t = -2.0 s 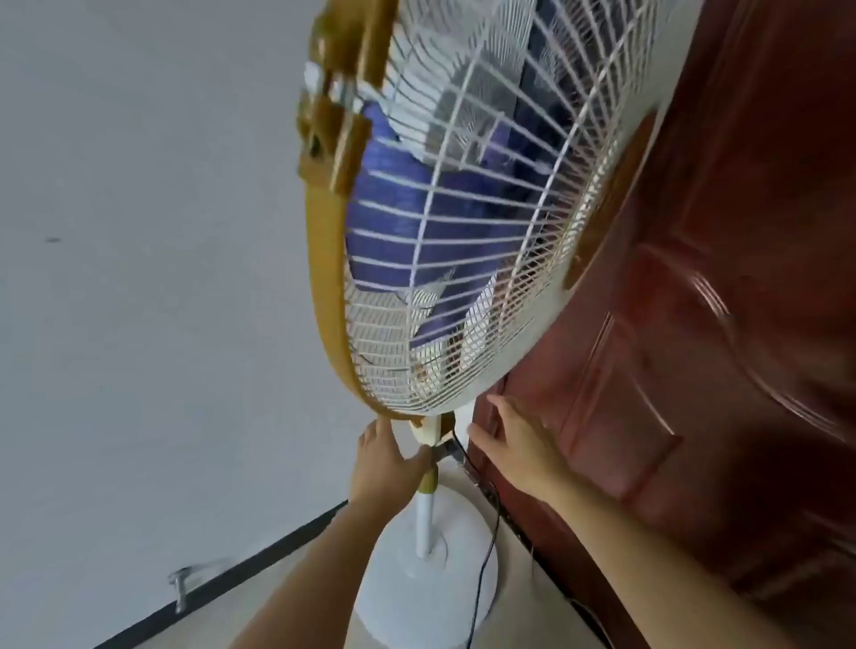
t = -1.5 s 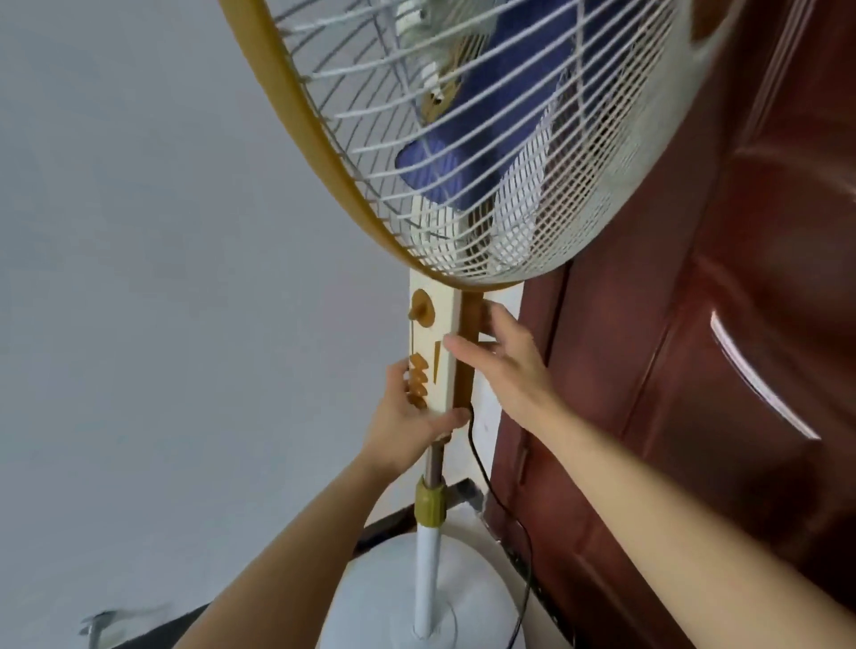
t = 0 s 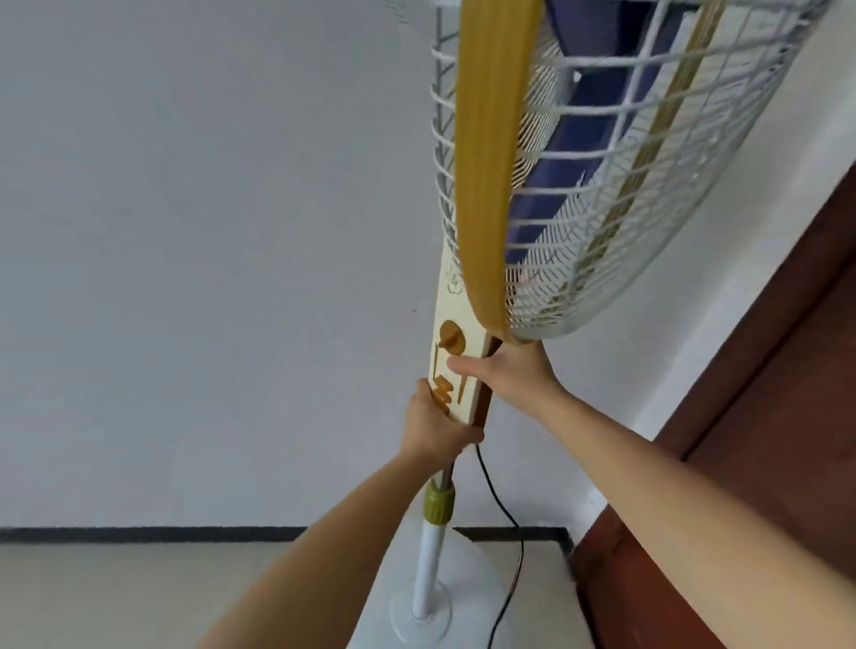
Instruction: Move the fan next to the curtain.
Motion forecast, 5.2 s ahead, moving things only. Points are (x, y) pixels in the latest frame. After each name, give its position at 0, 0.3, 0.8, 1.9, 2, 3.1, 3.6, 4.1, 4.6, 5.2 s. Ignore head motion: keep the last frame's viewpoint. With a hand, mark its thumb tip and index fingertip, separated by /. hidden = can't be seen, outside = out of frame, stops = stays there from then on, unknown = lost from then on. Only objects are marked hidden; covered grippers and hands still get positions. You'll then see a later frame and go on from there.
white and yellow pedestal fan: (461, 314) (260, 213) outside outside outside outside outside outside outside outside
black power cord: (520, 542) (358, 494) outside outside outside outside outside outside outside outside
left hand: (484, 435)/(449, 393) (332, 377)/(292, 339) outside outside outside outside unknown
right hand: (445, 365)/(454, 322) (254, 284)/(243, 211) outside outside outside unknown

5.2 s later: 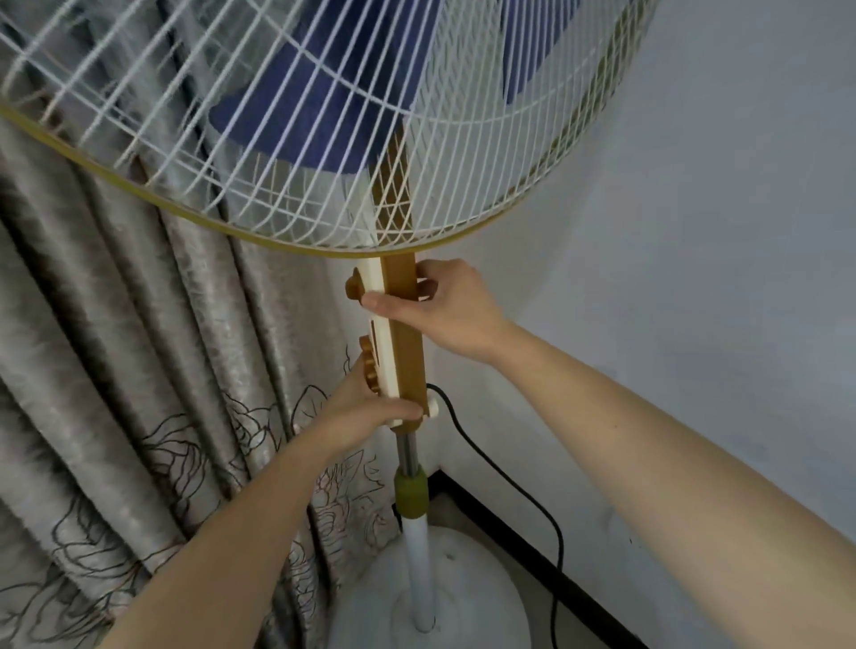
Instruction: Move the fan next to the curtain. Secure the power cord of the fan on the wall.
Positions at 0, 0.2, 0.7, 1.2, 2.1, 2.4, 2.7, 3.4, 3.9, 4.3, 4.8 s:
black power cord: (546, 514) (553, 524) (556, 528) (551, 512) (601, 520) (674, 471) (737, 428) (680, 394) (598, 347) (593, 351) (583, 351)
left hand: (424, 413)/(407, 373) (428, 415)/(405, 374) (436, 406)/(400, 364) (437, 409)/(405, 365) (462, 419)/(466, 453) (465, 415)/(467, 451) (466, 414)/(470, 446) (552, 408)/(542, 427) (485, 395)/(491, 405) (480, 370)/(489, 375) (491, 379)/(502, 380)
right hand: (363, 295)/(389, 297) (368, 298)/(391, 309) (378, 301)/(383, 299) (460, 400)/(448, 403) (528, 469)/(530, 492) (607, 454)/(615, 456) (673, 418)/(669, 428) (636, 385)/(643, 374) (548, 323)/(552, 324) (539, 331)/(547, 323) (529, 330)/(529, 329)

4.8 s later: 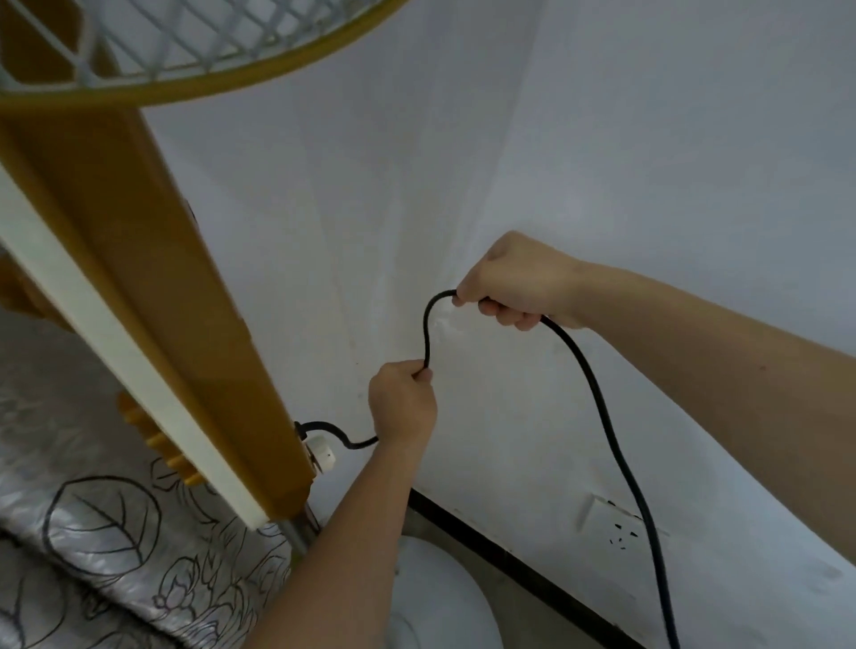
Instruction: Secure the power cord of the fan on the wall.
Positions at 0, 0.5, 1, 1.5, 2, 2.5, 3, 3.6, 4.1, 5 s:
black power cord: (546, 321) (559, 340) (461, 305) (461, 317) (458, 320) (432, 323) (437, 301) (455, 293) (514, 317) (577, 340)
left hand: (424, 370)/(439, 371) (444, 344)/(437, 345) (450, 354)/(448, 354) (446, 349)/(435, 348) (442, 346)/(440, 344) (441, 346)/(445, 350) (446, 344)/(456, 345) (441, 324)/(438, 319) (439, 321)/(435, 319) (510, 314)/(504, 336)
right hand: (469, 302)/(469, 300) (451, 280)/(475, 287) (471, 303)/(497, 302) (476, 309)/(496, 303) (477, 312)/(497, 303) (449, 301)/(459, 295) (459, 264)/(444, 264) (488, 268)/(469, 268) (556, 311)/(515, 309) (632, 343)/(597, 342)

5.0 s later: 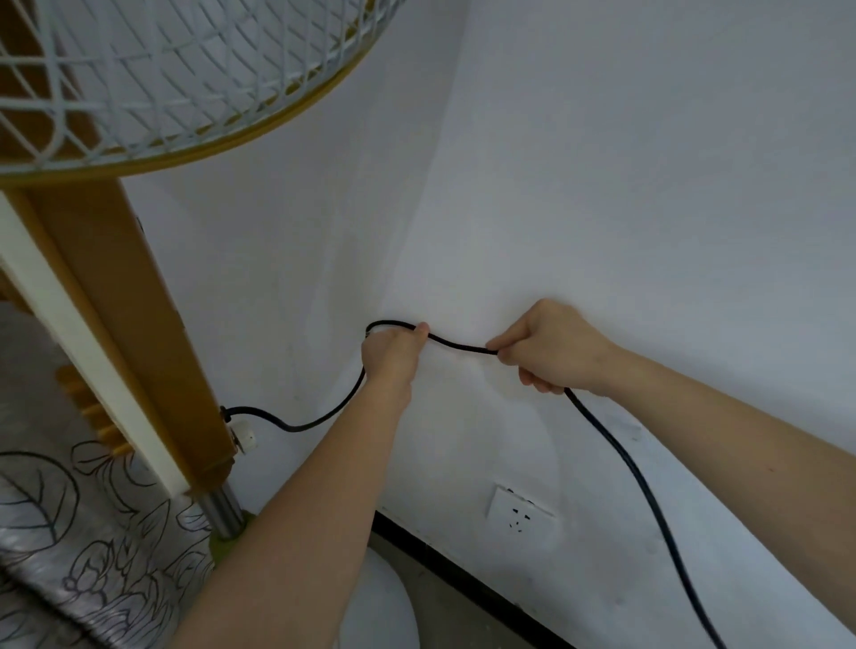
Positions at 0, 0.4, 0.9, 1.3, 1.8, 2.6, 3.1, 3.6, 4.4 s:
black power cord: (475, 349) (488, 358) (486, 379) (484, 374) (483, 369) (485, 348) (507, 353) (516, 369) (559, 380)
left hand: (425, 326)/(417, 344) (453, 332)/(444, 346) (461, 356)/(456, 355) (458, 347)/(457, 365) (473, 356)/(461, 361) (476, 355)/(468, 359) (488, 345)/(489, 371) (495, 359)/(496, 370) (494, 363)/(498, 376)
right hand: (511, 353)/(487, 351) (526, 360)/(498, 358) (526, 392)/(507, 391) (516, 383)/(511, 381) (511, 375)/(516, 377) (512, 306)/(516, 304) (542, 337)/(528, 341) (548, 367)/(535, 372) (622, 403)/(664, 418)

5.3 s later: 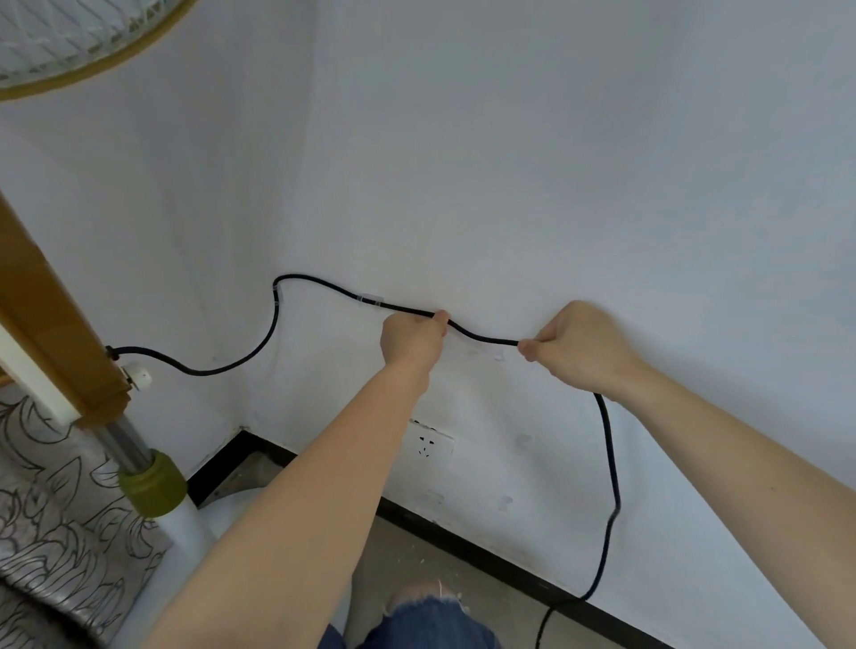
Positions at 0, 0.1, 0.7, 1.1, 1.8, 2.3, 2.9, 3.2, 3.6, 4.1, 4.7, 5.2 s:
black power cord: (479, 337) (482, 341) (482, 364) (488, 360) (494, 348) (509, 359) (517, 364) (519, 364) (528, 366) (529, 378) (532, 381) (547, 425)
left hand: (443, 316)/(444, 331) (455, 318)/(452, 335) (461, 349)/(455, 352) (470, 346)/(470, 362) (482, 350)/(477, 358) (498, 346)/(493, 366) (500, 347)/(497, 373) (498, 346)/(490, 366) (497, 346)/(487, 359) (498, 344)/(490, 360) (545, 402)/(533, 406) (549, 401)/(539, 411)
right hand: (531, 345)/(567, 364) (529, 347)/(562, 349) (533, 369)/(510, 370) (530, 365)/(523, 368) (540, 341)/(520, 338) (549, 362)/(534, 367) (548, 381)/(529, 365) (558, 386)/(540, 371) (569, 383)/(555, 366) (576, 445)/(557, 397) (567, 443)/(554, 408) (565, 490)/(559, 468)

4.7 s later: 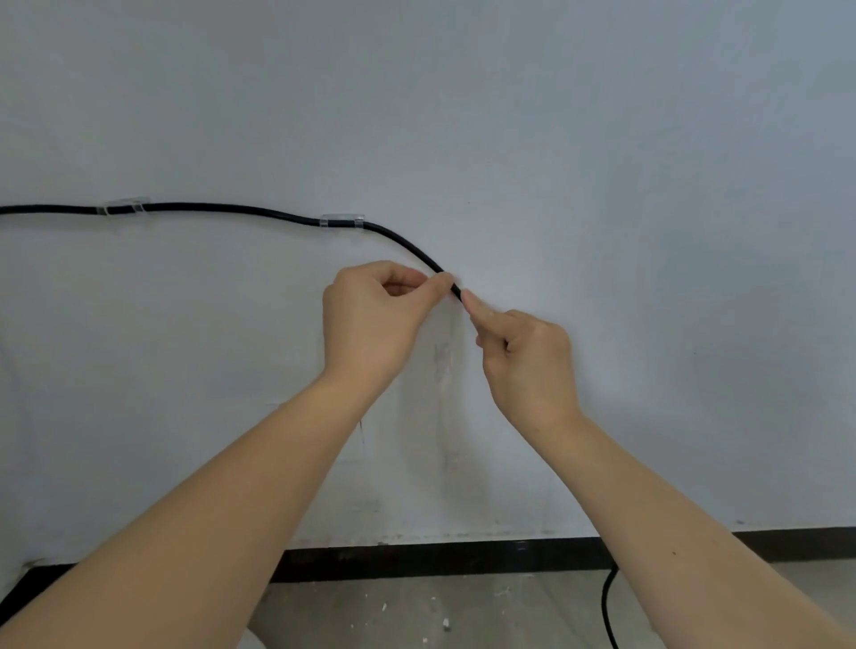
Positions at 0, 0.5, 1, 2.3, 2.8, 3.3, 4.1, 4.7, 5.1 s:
black power cord: (421, 254) (461, 305) (445, 366) (456, 380) (459, 369) (465, 376) (464, 388) (456, 398) (472, 419)
left hand: (447, 268)/(435, 285) (451, 268)/(444, 287) (433, 325)/(436, 325) (421, 343)/(426, 345) (429, 344)/(440, 349) (451, 342)/(442, 346) (451, 357)/(448, 355) stops
right hand: (494, 324)/(462, 286) (516, 387)/(497, 357) (480, 405)/(457, 386) (502, 384)/(479, 379) (521, 389)/(502, 385) (511, 390)/(489, 378) (492, 404)/(477, 390) (462, 413)/(454, 396) (492, 450)/(481, 478)

